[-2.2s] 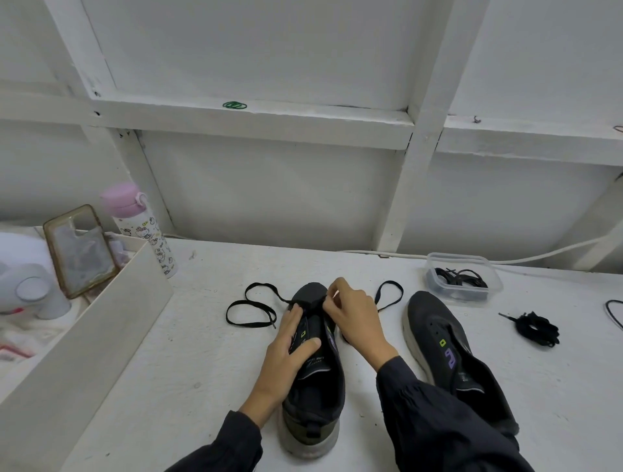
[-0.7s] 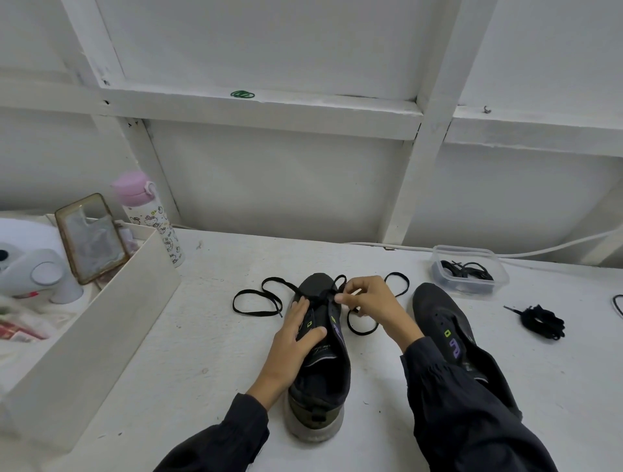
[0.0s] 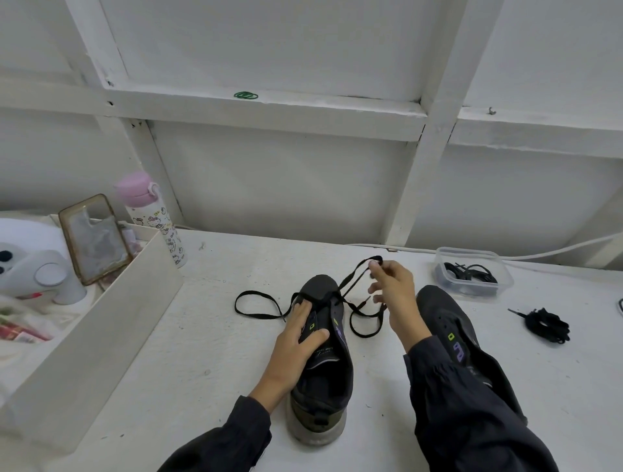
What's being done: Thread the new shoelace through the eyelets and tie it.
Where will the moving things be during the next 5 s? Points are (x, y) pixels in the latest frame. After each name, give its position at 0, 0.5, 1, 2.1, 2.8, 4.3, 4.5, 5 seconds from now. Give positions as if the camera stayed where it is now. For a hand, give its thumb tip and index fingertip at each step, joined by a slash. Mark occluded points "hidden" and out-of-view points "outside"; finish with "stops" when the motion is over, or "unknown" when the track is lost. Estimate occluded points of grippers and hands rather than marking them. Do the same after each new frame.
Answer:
flat black shoelace: (349, 282) (354, 287) (347, 298) (354, 284) (378, 284) (381, 295) (379, 300) (370, 301)
left hand: (328, 330)/(311, 298) (330, 329)/(311, 299) (325, 330)/(310, 299) (327, 329)/(311, 297) (327, 327)/(312, 297) (313, 310)/(317, 303) (303, 293)/(304, 295) (310, 307)/(303, 310)
right hand: (370, 261)/(369, 271) (390, 263)/(386, 266) (351, 287)/(358, 292) (337, 294)/(350, 303) (340, 292)/(341, 302) (334, 300)/(335, 304) (325, 316)/(335, 293) (328, 318)/(330, 294)

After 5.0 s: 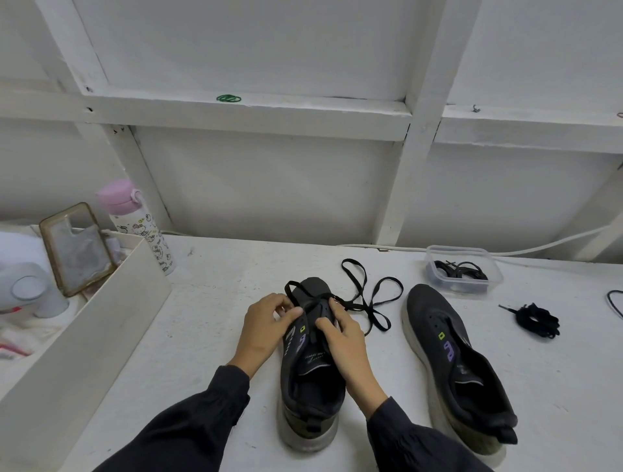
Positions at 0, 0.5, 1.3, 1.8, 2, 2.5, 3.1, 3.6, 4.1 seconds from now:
flat black shoelace: (360, 303) (354, 300) (325, 297) (321, 297) (317, 298) (317, 297) (318, 298) (316, 297) (313, 297)
left hand: (301, 311)/(294, 314) (307, 304)/(300, 308) (269, 263)/(269, 268) (284, 275)/(283, 280) (277, 261)/(273, 272) (270, 257)/(269, 262) (282, 268)/(279, 271) (280, 270)/(277, 276) (294, 288)/(293, 292)
right hand: (319, 321)/(320, 296) (322, 323)/(315, 310) (317, 320)/(320, 302) (316, 321)/(323, 301) (316, 321)/(314, 305) (315, 321)/(318, 306) (317, 322)/(317, 305) (317, 322)/(318, 305) (318, 326)/(314, 310)

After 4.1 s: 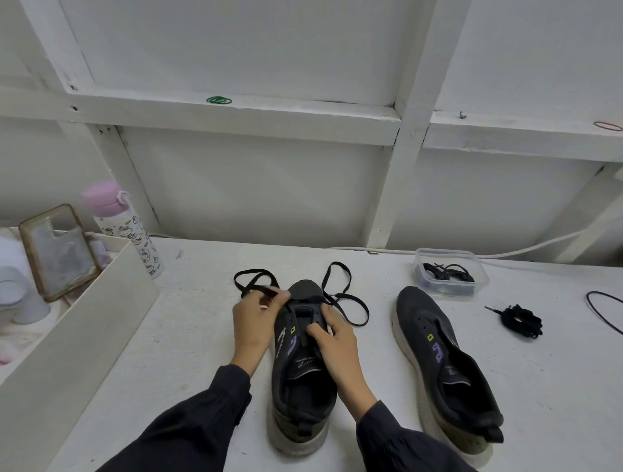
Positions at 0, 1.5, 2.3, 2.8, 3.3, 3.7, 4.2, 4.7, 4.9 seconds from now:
flat black shoelace: (304, 300) (290, 302) (278, 304) (279, 303) (285, 295) (283, 288) (286, 294) (294, 314) (289, 317)
left hand: (285, 291)/(283, 295) (279, 307)/(279, 310) (276, 307)/(274, 318) (269, 300)/(274, 307) (275, 293)/(288, 310) (302, 290)/(306, 287) (340, 298)/(370, 303) (314, 259)/(354, 288) (320, 268)/(360, 311)
right hand: (309, 329)/(305, 313) (294, 313)/(295, 316) (295, 312)/(287, 308) (295, 313)/(294, 308) (296, 297)/(296, 299) (298, 281)/(296, 283) (303, 303)/(304, 305) (310, 291)/(313, 298) (307, 284)/(308, 288)

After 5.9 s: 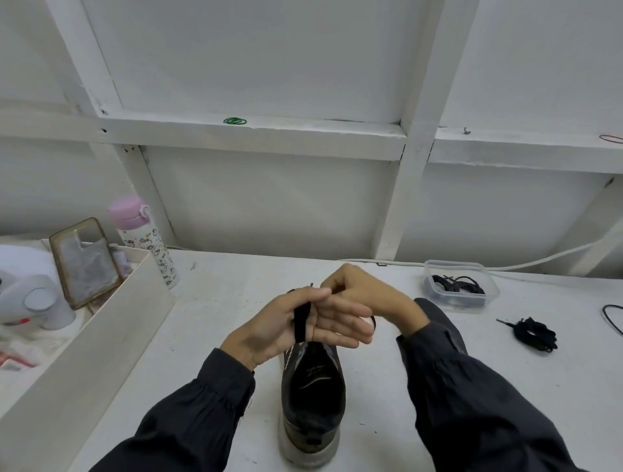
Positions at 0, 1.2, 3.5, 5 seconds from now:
flat black shoelace: (301, 319) (323, 302) (335, 340) (323, 307)
left hand: (333, 287)/(371, 312) (305, 277)/(333, 279) (355, 289)/(394, 363) (372, 328)/(391, 318)
right hand: (312, 295)/(322, 307) (340, 314)/(341, 336) (330, 293)/(339, 309) (306, 360)/(299, 376)

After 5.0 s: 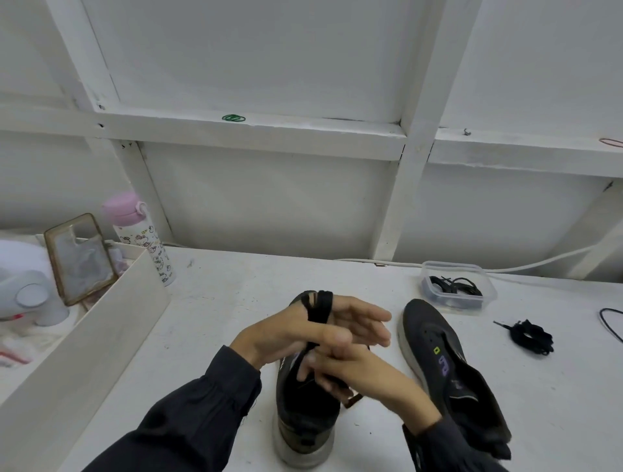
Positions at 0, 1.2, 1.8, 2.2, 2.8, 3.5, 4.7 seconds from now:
flat black shoelace: (319, 308) (322, 322) (327, 321) (329, 322) (322, 315) (340, 321) (330, 318)
left hand: (367, 329)/(387, 319) (359, 376)/(389, 344) (361, 364)/(377, 337) (342, 276)/(384, 299) (334, 273)/(377, 293) (357, 281)/(394, 313) (343, 275)/(384, 301)
right hand: (301, 360)/(294, 377) (317, 348)/(322, 356) (342, 302)/(345, 314) (340, 329)/(335, 323) (317, 333)/(327, 315) (337, 336)/(334, 325) (333, 342)/(343, 324)

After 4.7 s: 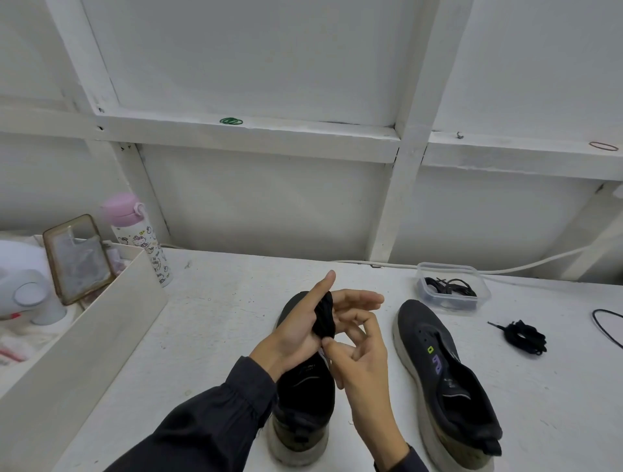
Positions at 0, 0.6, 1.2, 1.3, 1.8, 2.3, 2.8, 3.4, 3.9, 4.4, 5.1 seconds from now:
flat black shoelace: (324, 316) (325, 311) (315, 319) (321, 326) (326, 339) (324, 338) (322, 338) (309, 322) (305, 327) (311, 337) (313, 320)
left hand: (337, 273)/(377, 300) (335, 272)/(370, 290) (332, 277)/(363, 304) (342, 275)/(369, 314) (357, 290)/(378, 372) (344, 280)/(368, 363) (349, 291)/(360, 364) (334, 276)/(321, 327) (330, 282)/(333, 341) (343, 295)/(338, 349) (346, 313)/(331, 350)
right hand: (327, 340)/(337, 322) (317, 329)/(319, 321) (364, 314)/(371, 309) (372, 308)/(351, 295) (327, 315)/(307, 315) (334, 321)/(320, 318) (330, 314)/(335, 321) (330, 331)/(309, 328) (318, 352)/(307, 338) (330, 355)/(322, 341) (335, 349)/(321, 336)

